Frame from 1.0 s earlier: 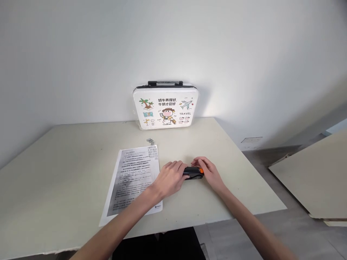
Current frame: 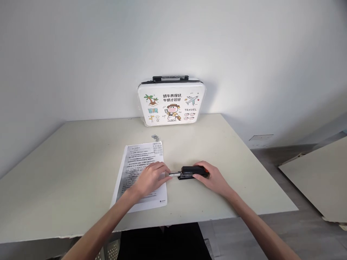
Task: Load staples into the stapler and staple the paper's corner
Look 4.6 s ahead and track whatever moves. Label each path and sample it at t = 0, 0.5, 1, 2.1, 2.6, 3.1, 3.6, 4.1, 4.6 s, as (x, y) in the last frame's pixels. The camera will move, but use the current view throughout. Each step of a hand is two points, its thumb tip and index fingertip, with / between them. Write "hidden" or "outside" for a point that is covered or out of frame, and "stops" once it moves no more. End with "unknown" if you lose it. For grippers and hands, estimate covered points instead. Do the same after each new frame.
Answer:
printed paper sheets: (141, 174) (141, 174) (141, 174) (141, 174) (141, 174) (141, 174) (141, 174) (138, 177) (123, 215)
silver staple strip: (157, 139) (158, 140) (163, 143) (173, 176) (174, 176) hidden hidden hidden hidden
left hand: (172, 177)/(170, 175) (158, 140)/(156, 141) (162, 145)/(160, 146) (170, 176)/(173, 175) (170, 176)/(173, 175) (170, 179)/(171, 178) (185, 178)/(182, 176) (170, 188)/(170, 171) (140, 234)/(151, 212)

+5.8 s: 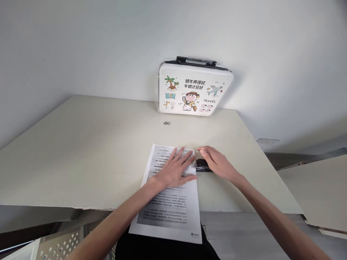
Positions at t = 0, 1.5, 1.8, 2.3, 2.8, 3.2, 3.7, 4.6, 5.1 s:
black stapler with orange button: (205, 164) (202, 165) (200, 164) (200, 165) (207, 167) (208, 167) (208, 167) (211, 166) (236, 176)
printed paper sheets: (170, 188) (174, 190) (173, 190) (174, 194) (161, 190) (161, 190) (155, 177) (153, 164) (223, 160)
left hand: (198, 179)/(198, 156) (201, 178)/(200, 155) (201, 178)/(197, 156) (200, 180)/(196, 158) (188, 176)/(186, 155) (157, 188)/(158, 163) (144, 178)/(145, 156) (145, 166)/(145, 147) (219, 161)/(213, 147)
right hand: (203, 151)/(198, 155) (196, 155)/(190, 152) (194, 157)/(187, 151) (195, 157)/(188, 152) (210, 172)/(210, 164) (212, 172)/(211, 164) (211, 171)/(210, 164) (215, 170)/(216, 166) (240, 183)/(243, 177)

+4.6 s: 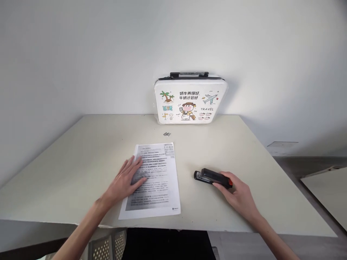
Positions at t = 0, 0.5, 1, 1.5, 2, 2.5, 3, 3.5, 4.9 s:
black stapler with orange button: (213, 178) (240, 191) (198, 186) (178, 183) (179, 184) (175, 198) (176, 199) (179, 196) (187, 170)
printed paper sheets: (152, 178) (226, 171) (236, 175) stops
left hand: (145, 179)/(146, 160) (222, 172)/(215, 156) (170, 170)/(173, 165) (152, 178)/(155, 173) (148, 176)/(152, 171) (152, 175)/(163, 177) (154, 178)/(163, 174) (152, 179)/(157, 179) (147, 176)/(158, 172)
right hand: (217, 183)/(218, 178) (244, 198)/(248, 191) (202, 191)/(202, 183) (194, 183)/(186, 178) (185, 189)/(184, 182) (188, 205)/(176, 208) (187, 206)/(178, 211) (197, 201)/(184, 204) (191, 174)/(193, 167)

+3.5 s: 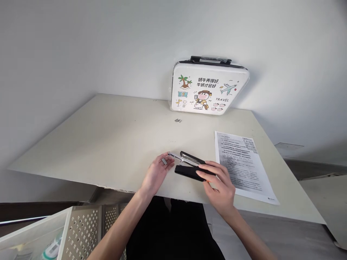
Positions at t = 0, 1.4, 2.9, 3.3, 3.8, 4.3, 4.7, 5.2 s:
black stapler with orange button: (192, 167) (196, 151) (193, 138) (189, 138) (163, 131) (155, 124) (155, 120) (155, 120)
silver staple strip: (164, 162) (164, 161) (200, 152) (226, 145) (269, 158) stops
left hand: (165, 155)/(169, 155) (159, 152)/(169, 150) (186, 143)/(181, 134) (185, 142)/(183, 134) (161, 136)/(155, 129) (152, 127)/(147, 121) (150, 133)/(142, 123) (150, 156)/(149, 159)
right hand: (206, 174)/(196, 174) (199, 155)/(201, 150) (203, 155)/(203, 154) (228, 149)/(227, 149) (267, 158)/(272, 159) (237, 169)/(233, 167) (210, 180)/(205, 181) (202, 183)/(198, 186)

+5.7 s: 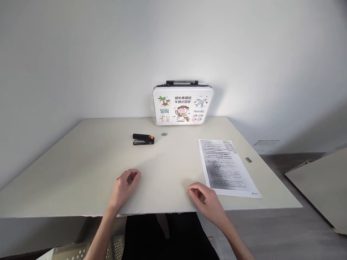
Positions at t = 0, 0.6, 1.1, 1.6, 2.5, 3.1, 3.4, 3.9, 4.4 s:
black stapler with orange button: (143, 139) (143, 139) (143, 139) (143, 139) (143, 140) (171, 150) (201, 170) stops
printed paper sheets: (224, 165) (224, 165) (222, 164) (184, 173) (154, 177) stops
left hand: (139, 174)/(139, 177) (138, 172)/(137, 175) (136, 173)/(137, 177) (139, 172)/(138, 175) (142, 143)/(143, 136) (170, 152)/(169, 148) (201, 173)/(199, 168) (190, 176)/(189, 169) (190, 172)/(188, 171)
right hand: (191, 192)/(188, 195) (192, 188)/(189, 192) (236, 185)/(235, 172) (195, 193)/(192, 176) (192, 182)/(188, 180) (201, 176)/(197, 176) (218, 169)/(215, 168) (216, 164)/(210, 167) (207, 174)/(208, 166)

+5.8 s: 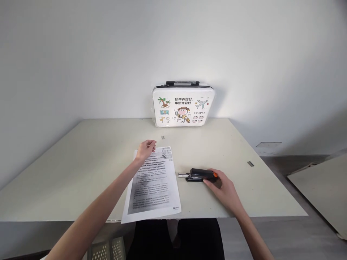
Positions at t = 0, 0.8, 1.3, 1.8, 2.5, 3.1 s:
silver staple strip: (164, 156) (166, 158) (175, 164) (183, 174) stops
left hand: (155, 141)/(156, 144) (167, 158)/(166, 160) (174, 169)/(179, 164) (181, 173)/(184, 173) stops

